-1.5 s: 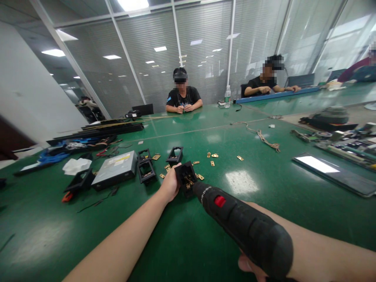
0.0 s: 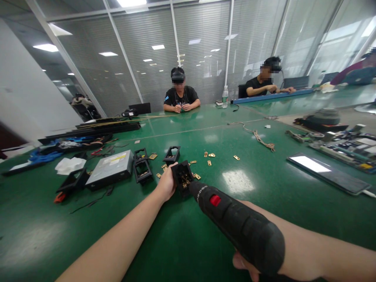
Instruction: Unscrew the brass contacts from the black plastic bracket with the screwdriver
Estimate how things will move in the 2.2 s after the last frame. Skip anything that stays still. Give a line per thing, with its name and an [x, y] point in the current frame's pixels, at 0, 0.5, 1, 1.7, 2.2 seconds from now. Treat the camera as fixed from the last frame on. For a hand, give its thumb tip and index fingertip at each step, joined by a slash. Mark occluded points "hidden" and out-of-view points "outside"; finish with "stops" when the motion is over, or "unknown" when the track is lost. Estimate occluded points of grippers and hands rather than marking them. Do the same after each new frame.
right hand: outside/[213, 229] outside/[213, 225] outside/[212, 226] outside/[213, 232] outside/[217, 237]

